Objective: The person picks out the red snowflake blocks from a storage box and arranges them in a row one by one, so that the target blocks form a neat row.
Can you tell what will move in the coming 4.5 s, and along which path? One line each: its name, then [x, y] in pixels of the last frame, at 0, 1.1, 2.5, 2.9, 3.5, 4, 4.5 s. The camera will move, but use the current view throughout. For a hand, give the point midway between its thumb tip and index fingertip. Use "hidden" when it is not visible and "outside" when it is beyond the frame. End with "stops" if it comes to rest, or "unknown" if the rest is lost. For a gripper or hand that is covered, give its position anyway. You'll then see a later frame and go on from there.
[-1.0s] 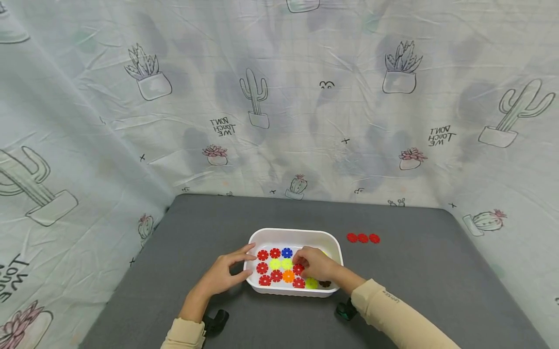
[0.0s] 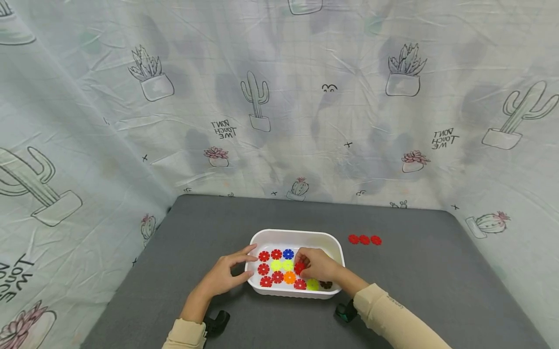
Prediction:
red snowflake block: [300, 268] [295, 261] [358, 242] [375, 242] [390, 244] stops
right hand: [295, 273] [292, 262] [358, 243] [374, 242] [391, 242] stops

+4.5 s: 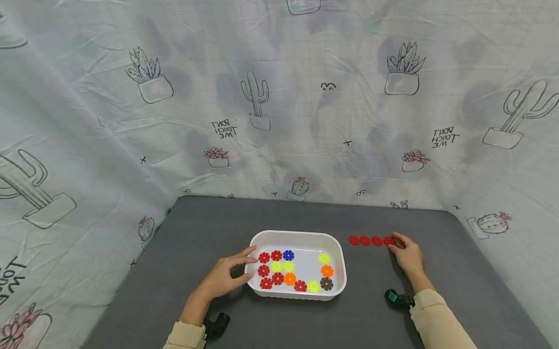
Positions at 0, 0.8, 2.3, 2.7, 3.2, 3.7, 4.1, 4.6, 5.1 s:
right hand: [392, 241] [383, 236] [305, 250] [296, 271] [298, 287] [297, 289] [297, 288] [294, 291] [293, 291]

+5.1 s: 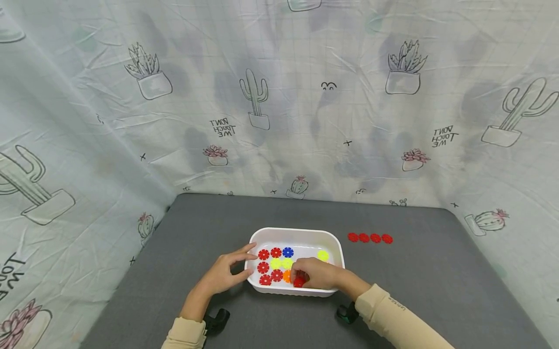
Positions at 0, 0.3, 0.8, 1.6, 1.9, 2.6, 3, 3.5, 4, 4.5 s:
red snowflake block: [299, 282] [299, 282] [296, 276] [314, 262] [334, 249] [378, 240] [395, 239] stops
right hand: [292, 288] [293, 290] [292, 280] [311, 264] [333, 251] [376, 242] [394, 237] [402, 239] stops

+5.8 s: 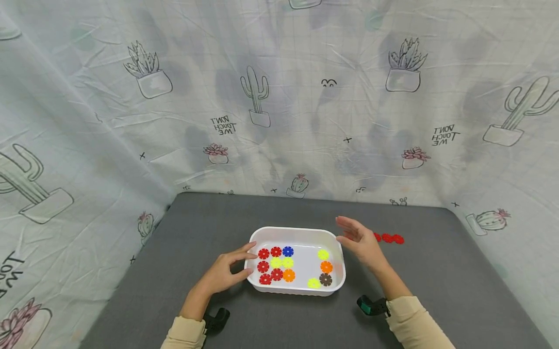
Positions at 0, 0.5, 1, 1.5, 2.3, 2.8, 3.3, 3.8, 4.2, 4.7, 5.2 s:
red snowflake block: [277, 274] [277, 274] [277, 274] [277, 274] [276, 274] [277, 274] [276, 273] [276, 270] [275, 266] [280, 261] [299, 251]
right hand: [336, 229] [295, 242] [272, 254] [270, 273] [271, 277] [271, 276] [269, 277] [269, 275] [268, 271] [273, 264] [295, 254]

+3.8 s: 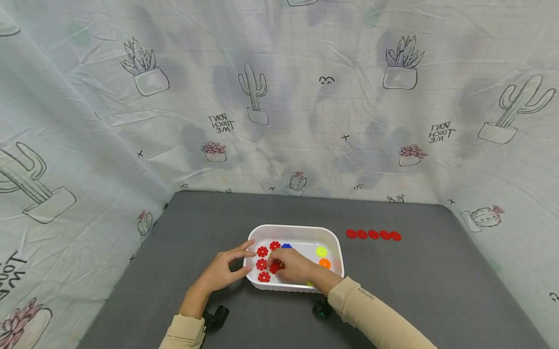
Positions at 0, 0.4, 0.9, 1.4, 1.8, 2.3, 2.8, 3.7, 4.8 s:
red snowflake block: [275, 268] [274, 264] [279, 259] [297, 249] [318, 242] [349, 232] [357, 238] [354, 245] [353, 244]
right hand: [268, 273] [267, 269] [272, 262] [293, 252] [316, 245] [348, 235] [356, 240] stops

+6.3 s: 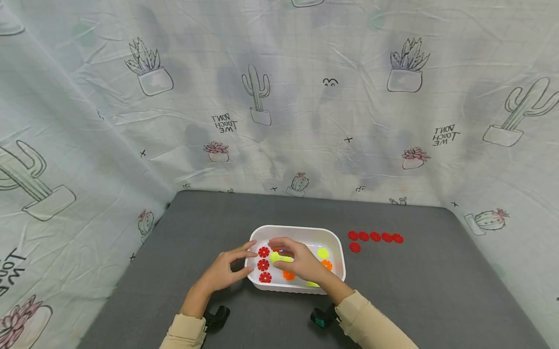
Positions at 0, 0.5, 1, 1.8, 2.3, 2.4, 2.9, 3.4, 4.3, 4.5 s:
red snowflake block: [266, 277] [266, 277] [266, 277] [267, 276] [267, 274] [267, 274] [273, 261] [296, 247] [360, 232] [367, 236]
right hand: [268, 255] [259, 272] [260, 278] [259, 283] [260, 281] [260, 280] [268, 265] [293, 248] [360, 235] [367, 237]

